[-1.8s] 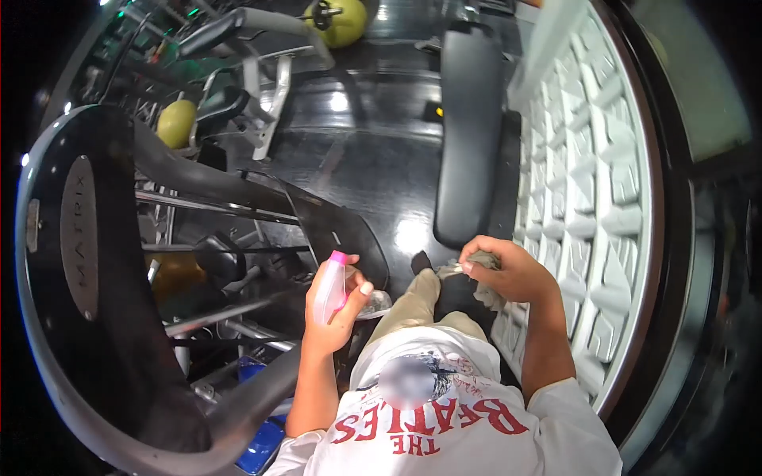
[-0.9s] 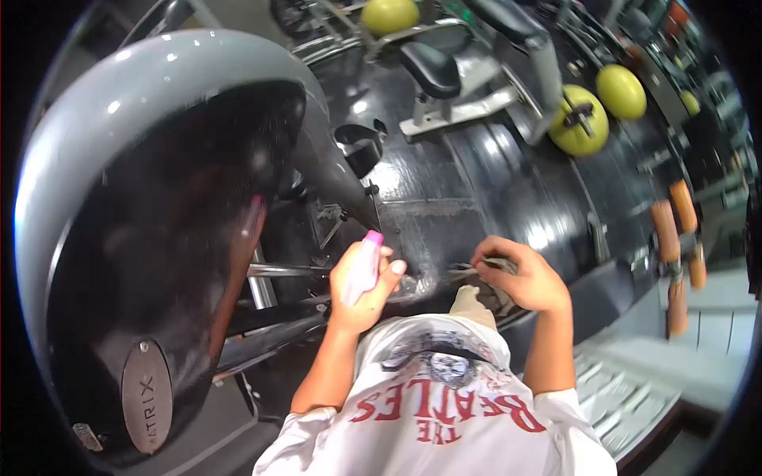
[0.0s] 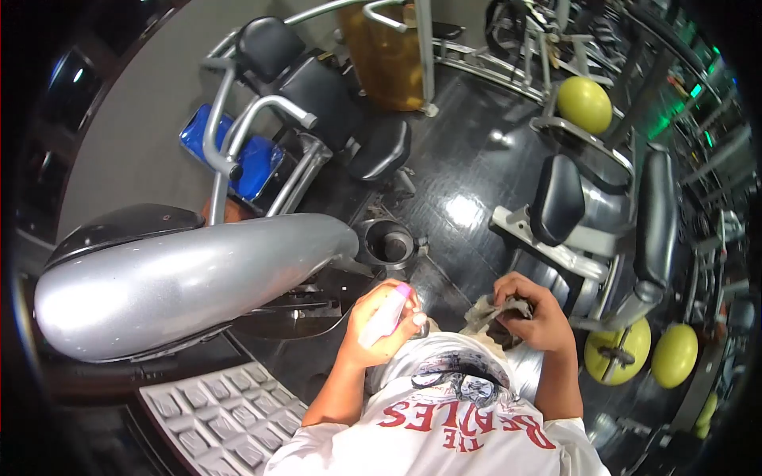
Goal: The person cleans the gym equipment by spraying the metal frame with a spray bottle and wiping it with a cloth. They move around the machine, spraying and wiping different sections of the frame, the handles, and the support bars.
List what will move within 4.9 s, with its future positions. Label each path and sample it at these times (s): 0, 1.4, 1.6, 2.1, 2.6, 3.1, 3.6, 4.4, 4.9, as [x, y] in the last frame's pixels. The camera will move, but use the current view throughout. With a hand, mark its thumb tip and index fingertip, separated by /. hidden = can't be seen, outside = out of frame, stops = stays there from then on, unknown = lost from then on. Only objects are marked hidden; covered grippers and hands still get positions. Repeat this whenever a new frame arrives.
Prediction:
clear spray bottle with pink nozzle: [389, 317] [384, 98] [367, 90] [341, 53] [288, 81] [216, 95] [208, 78] [194, 60] [200, 66]
crumpled grey-beige cloth: [498, 318] [445, 60] [424, 56] [361, 27] [310, 41] [267, 52] [278, 49] [225, 13] [196, 40]
left hand: [418, 316]/[408, 307] [401, 88]/[393, 88] [383, 81]/[374, 82] [338, 48]/[335, 54] [277, 79]/[279, 86] [211, 91]/[214, 100] [211, 71]/[211, 78] [197, 55]/[195, 58] [201, 62]/[200, 64]
right hand: [503, 320]/[499, 304] [438, 56]/[438, 56] [420, 53]/[418, 54] [356, 25]/[352, 27] [305, 42]/[301, 45] [264, 52]/[262, 55] [273, 49]/[274, 52] [223, 14]/[221, 13] [199, 39]/[195, 39]

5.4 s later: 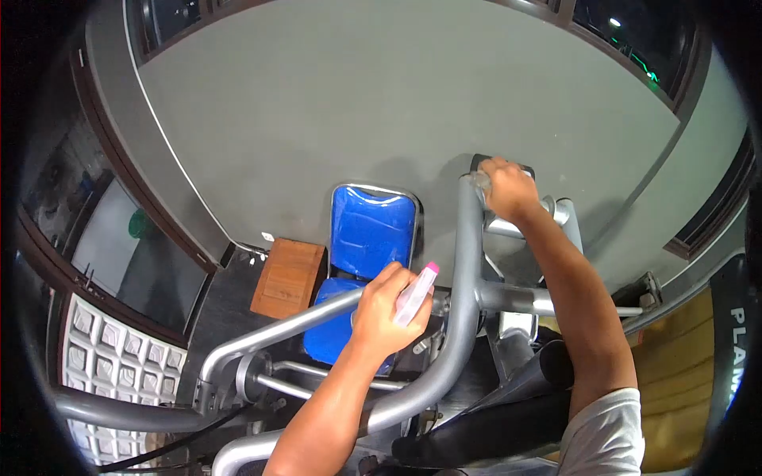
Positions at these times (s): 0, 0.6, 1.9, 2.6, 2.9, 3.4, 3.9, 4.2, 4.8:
crumpled grey-beige cloth: [481, 183] [465, 196] [457, 193] [471, 180] [470, 205] [474, 184] [477, 167] [462, 203] [471, 192]
right hand: [490, 187]/[484, 170] [476, 205]/[465, 197] [465, 191]/[457, 187] [477, 183]/[470, 168] [471, 217]/[466, 214] [484, 197]/[473, 185] [475, 178]/[472, 160] [463, 218]/[458, 214] [477, 203]/[468, 189]

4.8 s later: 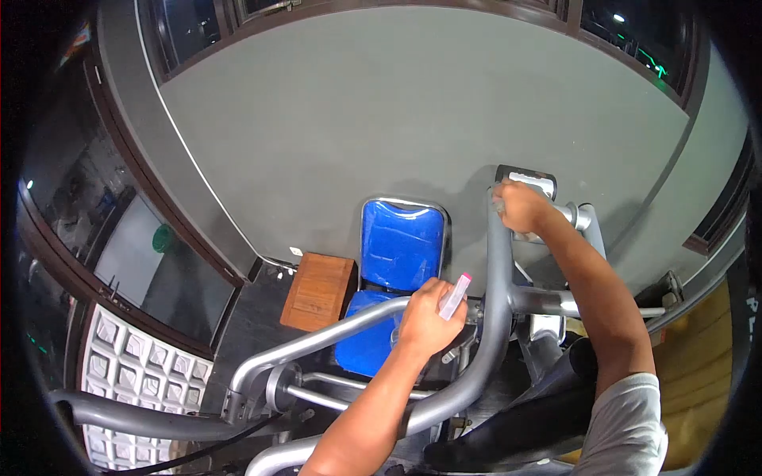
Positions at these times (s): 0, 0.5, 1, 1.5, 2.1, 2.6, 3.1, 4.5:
clear spray bottle with pink nozzle: [446, 302] [448, 302] [444, 307] [445, 309] [446, 306] [443, 309] [458, 314] [452, 310]
crumpled grey-beige cloth: [499, 202] [500, 190] [494, 244] [491, 215] [498, 178] [487, 248] [499, 182] [497, 208]
left hand: [462, 297]/[454, 299] [461, 297]/[455, 298] [457, 300]/[451, 299] [459, 307]/[450, 301] [458, 303]/[450, 298] [457, 308]/[448, 301] [471, 314]/[463, 306] [468, 306]/[459, 298]
right hand: [505, 212]/[496, 200] [502, 200]/[500, 183] [502, 254]/[493, 248] [500, 224]/[491, 217] [504, 187]/[498, 175] [495, 256]/[485, 249] [501, 198]/[497, 187] [510, 213]/[501, 206]

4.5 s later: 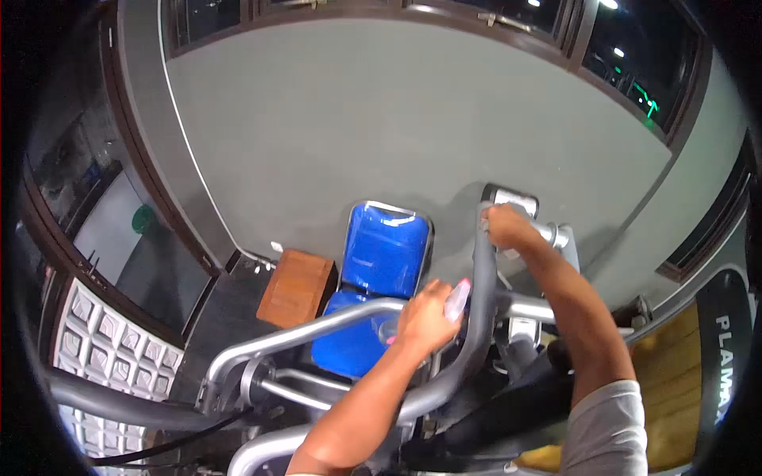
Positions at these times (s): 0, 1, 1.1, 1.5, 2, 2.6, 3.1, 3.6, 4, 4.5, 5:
clear spray bottle with pink nozzle: [444, 307] [451, 308] [446, 307] [443, 302] [425, 305] [432, 309] [429, 309] [422, 305] stops
crumpled grey-beige cloth: [486, 221] [490, 199] [484, 215] [499, 297] [511, 213] [478, 270] [478, 235] [475, 281] [484, 282] [477, 208] [476, 209]
left hand: [459, 304]/[451, 296] [458, 309]/[453, 298] [453, 308]/[447, 297] [452, 304]/[444, 295] [436, 301]/[430, 300] [443, 308]/[439, 299] [440, 306]/[433, 297] [432, 303]/[424, 294] stops
right hand: [497, 226]/[489, 219] [499, 207]/[490, 196] [494, 218]/[485, 205] [501, 305]/[491, 296] [523, 216]/[509, 202] [484, 272]/[477, 267] [484, 234]/[480, 231] [486, 283]/[472, 272] [497, 289]/[481, 274] [482, 210]/[477, 204] [483, 206]/[478, 201]

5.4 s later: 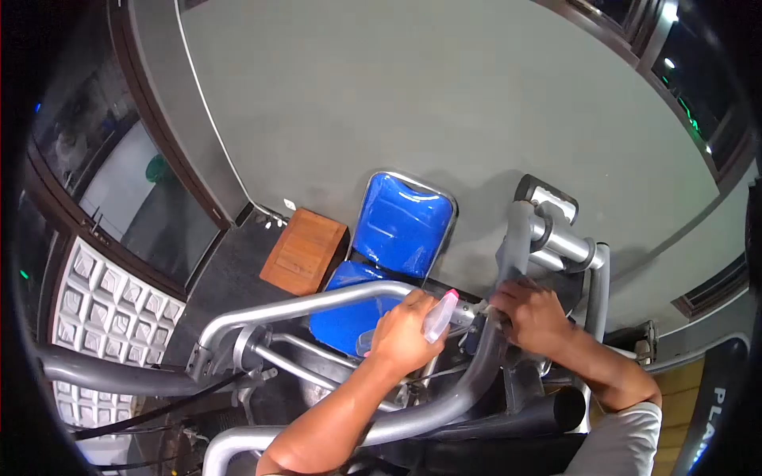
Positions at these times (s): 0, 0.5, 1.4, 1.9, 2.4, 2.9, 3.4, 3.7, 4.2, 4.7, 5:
clear spray bottle with pink nozzle: [427, 322] [425, 320] [428, 322] [427, 323] [428, 322] [431, 324] [433, 330] [443, 336] stops
crumpled grey-beige cloth: [499, 312] [499, 319] [504, 290] [516, 297] [496, 299] [493, 307] [510, 246] [494, 303] [484, 294] [495, 295] [528, 207]
left hand: [443, 324]/[438, 312] [441, 316]/[438, 308] [445, 324]/[440, 313] [442, 321]/[437, 313] [443, 321]/[438, 310] [447, 323]/[446, 313] [450, 330]/[447, 316] [460, 337]/[458, 324] [453, 338]/[450, 317] [454, 332]/[454, 318] [457, 333]/[456, 327]
right hand: [507, 325]/[495, 305] [514, 336]/[506, 316] [515, 293]/[509, 285] [518, 301]/[520, 287] [502, 300]/[504, 293] [500, 315]/[498, 309] [512, 253]/[511, 240] [506, 306]/[502, 298] [491, 300]/[492, 294] [502, 308]/[501, 302] [534, 212]/[532, 205]

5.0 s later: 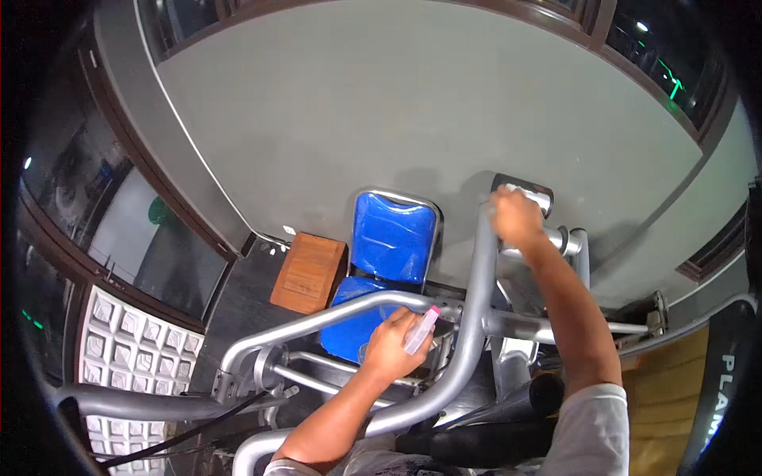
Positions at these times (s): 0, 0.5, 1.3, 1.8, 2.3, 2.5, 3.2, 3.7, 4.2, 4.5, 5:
crumpled grey-beige cloth: [491, 209] [479, 224] [471, 221] [485, 211] [484, 242] [475, 265] [477, 294] [488, 298] [502, 293] [488, 230] [481, 256]
left hand: [428, 334]/[427, 328] [427, 334]/[427, 324] [427, 337]/[426, 324] [424, 334]/[425, 323] [429, 329]/[428, 323] [425, 326]/[424, 320] [431, 327]/[426, 323] [432, 327]/[429, 323] [427, 321]/[420, 323] [421, 318]/[414, 316] [424, 323]/[420, 320]
right hand: [497, 213]/[495, 207] [476, 242]/[477, 237] [465, 231]/[471, 230] [483, 225]/[484, 218] [482, 248]/[484, 241] [477, 274]/[479, 265] [475, 297]/[475, 285] [495, 307]/[491, 294] [499, 299]/[498, 285] [489, 239]/[484, 227] [489, 263]/[477, 258]

